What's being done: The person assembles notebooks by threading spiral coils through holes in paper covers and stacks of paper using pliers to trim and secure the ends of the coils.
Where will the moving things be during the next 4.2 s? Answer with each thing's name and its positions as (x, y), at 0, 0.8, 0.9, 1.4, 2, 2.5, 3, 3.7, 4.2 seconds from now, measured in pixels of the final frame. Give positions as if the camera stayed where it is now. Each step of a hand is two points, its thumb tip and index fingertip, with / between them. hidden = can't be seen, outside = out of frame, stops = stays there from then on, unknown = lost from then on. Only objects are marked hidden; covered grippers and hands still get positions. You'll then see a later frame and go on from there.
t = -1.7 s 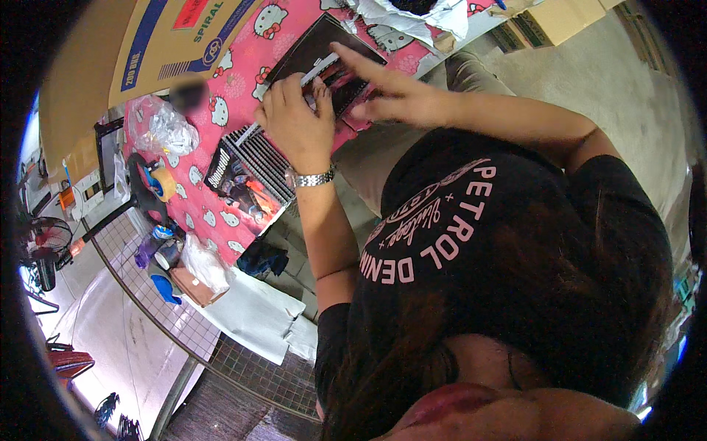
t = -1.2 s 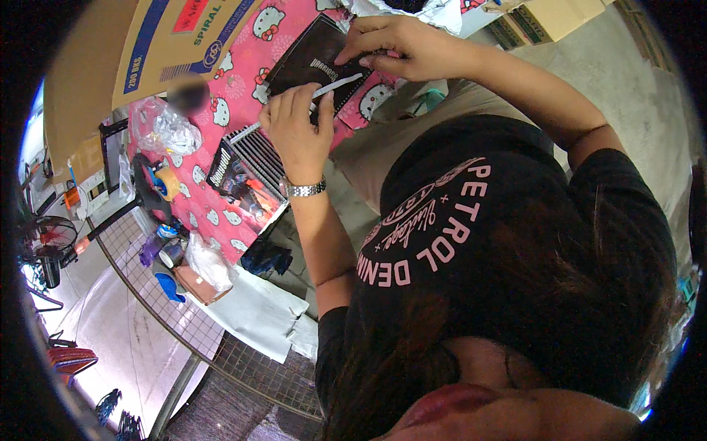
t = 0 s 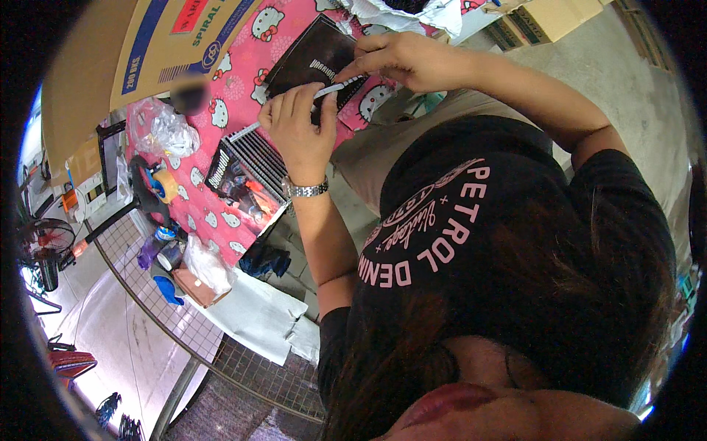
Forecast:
Warriors notebook with illustrated cover: (314, 98) (324, 97) (322, 97) (311, 109) (308, 111) (299, 114) (301, 113) (312, 101) (319, 95)
black spiral coil: (381, 75) (392, 67) (393, 66) (404, 79) (390, 82) (367, 91) (358, 89) (342, 90) (325, 93)
curved green rubber pad: hidden hidden hidden (341, 78) (335, 83) (316, 64) (314, 79) (296, 84) (300, 83)
left hand: (332, 93)/(321, 83) (337, 93)/(323, 82) (339, 94)/(324, 84) (332, 105)/(308, 97) (339, 106)/(307, 97) (333, 107)/(294, 103) (322, 109)/(288, 107) (296, 111)/(268, 110) (292, 113)/(268, 112)
right hand: (382, 80)/(344, 78) (338, 75)/(318, 55) (341, 18)/outside (347, 81)/(332, 77) (338, 86)/(324, 76) (323, 87)/(309, 86) (310, 91)/(299, 94) (292, 89)/(281, 88) (281, 90)/(271, 94)

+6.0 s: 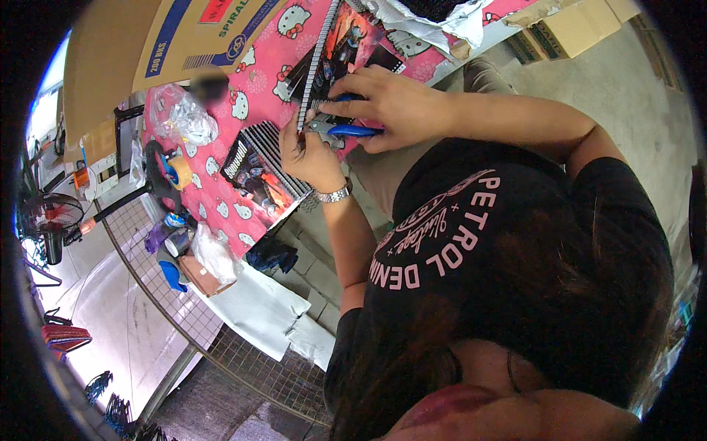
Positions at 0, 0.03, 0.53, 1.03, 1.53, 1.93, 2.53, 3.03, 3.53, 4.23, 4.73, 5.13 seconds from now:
Warriors notebook with illustrated cover: (337, 64) (336, 64) (336, 62) (248, 195) (254, 188) stops
Warriors notebook with illustrated cover: (376, 60) (376, 60) (376, 60) (376, 60) (376, 60) (376, 60) (323, 72) (331, 82) (333, 88) (341, 89) (334, 101) (328, 101)
black spiral coil: (316, 64) (315, 64) (314, 58) (265, 169) (267, 168) stops
black spiral coil: hidden hidden hidden hidden hidden hidden hidden hidden (396, 71) (412, 69) (417, 79) (408, 81)
blue-handled cutting pliers: (345, 123) (344, 123) (356, 132) (442, 52) (514, 1) (514, 1) hidden hidden hidden hidden hidden hidden
left hand: (311, 118)/(300, 110) (311, 119)/(300, 110) (305, 121)/(294, 112) (244, 229)/(241, 226) (260, 225)/(253, 224) (325, 129)/(310, 121) (308, 91)/(300, 74) (337, 86)/(327, 79) (342, 91)/(331, 83) (354, 92)/(349, 79) (348, 104)/(330, 96) (351, 104)/(326, 93)
right hand: (369, 140)/(322, 109) (369, 141)/(323, 109) (359, 141)/(336, 131) outside (380, 23)/(381, 19) (357, 4)/outside (388, 41)/(370, 22) (375, 59)/(358, 54) (386, 67)/(370, 63) outside (359, 78)/(345, 75) (353, 75)/(337, 79)

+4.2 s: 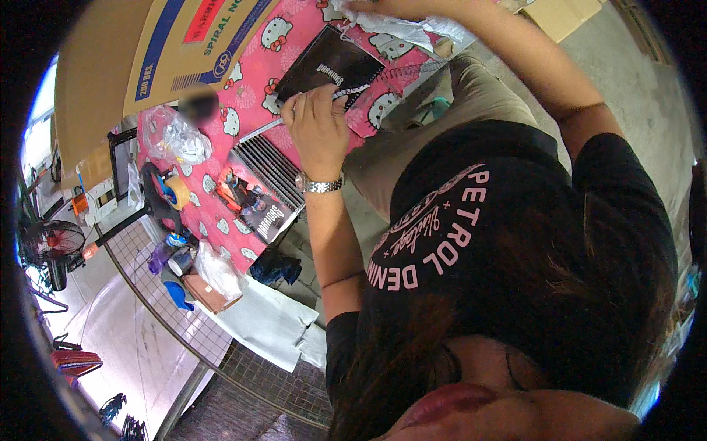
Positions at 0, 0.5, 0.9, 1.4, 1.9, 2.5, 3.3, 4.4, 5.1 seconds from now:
Warriors notebook with illustrated cover: (326, 99) (319, 114) (315, 113) (309, 115) (309, 112) (324, 103) (326, 98) (323, 81) (320, 75)
black spiral coil: (395, 72) (403, 80) (392, 83) (376, 83) (367, 87) (366, 86) (342, 90) (299, 82) (295, 80)
curved green rubber pad: hidden (347, 85) (340, 86) (334, 83) (319, 92) (324, 85) (301, 87) hidden hidden
left hand: (341, 100)/(334, 87) (336, 112)/(317, 106) (339, 112)/(314, 104) (339, 109)/(307, 104) (311, 117)/(283, 114) (328, 111)/(296, 109) (301, 116)/(280, 116) (283, 136)/(274, 133) (291, 134)/(285, 128)
right hand: (349, 2)/outside (344, 86)/(330, 84) (337, 84)/(323, 89) (330, 84)/(326, 88) (307, 95)/(305, 97) (318, 88)/(316, 93) (296, 88)/(292, 94) outside (349, 161)/(309, 134)

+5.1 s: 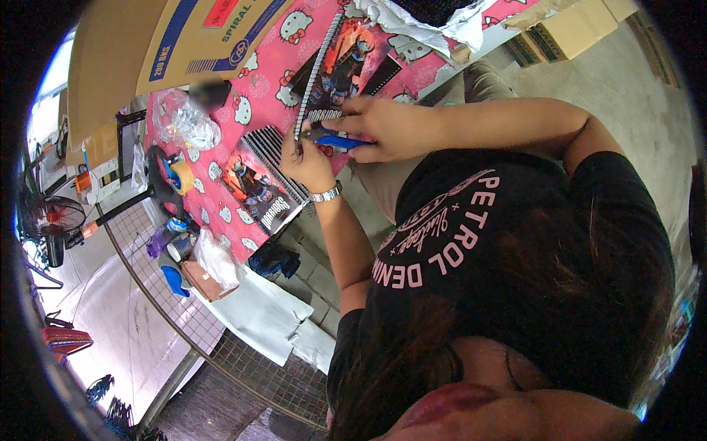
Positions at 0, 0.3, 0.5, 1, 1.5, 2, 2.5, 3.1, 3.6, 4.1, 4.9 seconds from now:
Warriors notebook with illustrated cover: (339, 69) (298, 98) (231, 221) (258, 184) stops
Warriors notebook with illustrated cover: (378, 75) (378, 75) (378, 75) (378, 75) (378, 75) (342, 75) (323, 82) (324, 79) (324, 88) (326, 86) (328, 83)
black spiral coil: (314, 72) (282, 103) (228, 212) (269, 170) (269, 176) (276, 169) stops
blue-handled cutting pliers: (335, 138) (372, 50) hidden hidden hidden hidden hidden hidden hidden hidden hidden
left hand: (303, 126)/(298, 119) (252, 160)/(243, 156) (181, 222)/(175, 208) (254, 180)/(234, 179) (253, 187)/(234, 184) (371, 100)/(366, 79) (319, 83)/(309, 72) (330, 76)/(320, 68) (332, 85)/(322, 80) unknown
right hand: (360, 157)/(323, 126) (391, 78)/(365, 38) outside outside outside outside outside (367, 23)/(350, 18) (385, 43)/(375, 39) (386, 43)/(372, 37) (384, 57)/(375, 51)

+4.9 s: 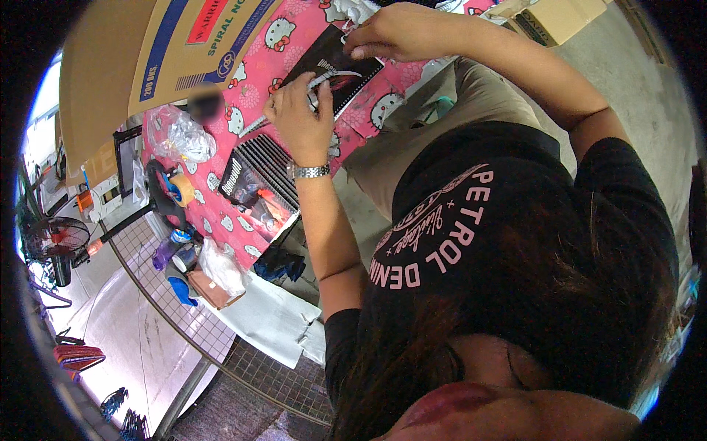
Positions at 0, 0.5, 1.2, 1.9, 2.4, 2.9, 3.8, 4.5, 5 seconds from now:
Warriors notebook with illustrated cover: (312, 89) (318, 88) (318, 100) (315, 100) (312, 103) (326, 98) (330, 93) (328, 69) (327, 66)
black spiral coil: hidden (373, 71) (392, 76) (390, 77) (369, 85) (369, 85) (344, 87) (306, 70) (303, 64)
curved green rubber pad: hidden hidden (349, 64) (342, 75) (318, 78) (328, 74) (302, 88) hidden hidden
left hand: (325, 84)/(311, 76) (332, 85)/(318, 74) (343, 98)/(322, 92) (344, 99)/(313, 91) (322, 104)/(289, 99) (337, 101)/(300, 94) (303, 111)/(283, 110) (288, 117)/(278, 112) (295, 113)/(282, 106)
right hand: (368, 58)/(359, 52) (346, 73)/(335, 60) (347, 70)/(334, 71) (338, 78)/(323, 81) (316, 87)/(305, 84) (326, 85)/(314, 91) (297, 94)/(290, 96) outside outside

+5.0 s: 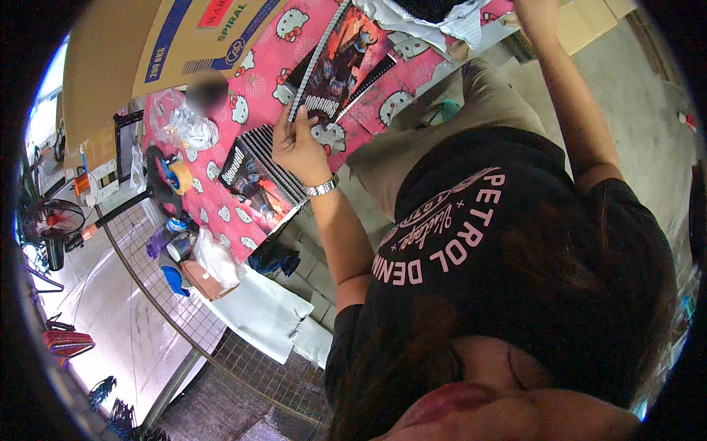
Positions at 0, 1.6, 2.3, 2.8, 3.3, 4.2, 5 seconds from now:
Warriors notebook with illustrated cover: (337, 64) (254, 197) stops
Warriors notebook with illustrated cover: (370, 77) (370, 77) (340, 71) (338, 69) (329, 80) stops
black spiral coil: (314, 61) (266, 178) stops
left hand: (302, 109)/(289, 102) (256, 234)/(248, 234) (360, 93)/(350, 79) (365, 93)/(358, 73) (316, 73)/(303, 66) (351, 81)/(336, 74) (351, 76)/(333, 71)
right hand: outside outside outside outside (379, 38)/(364, 18) (367, 74)/(351, 64) (368, 73)/(344, 64)

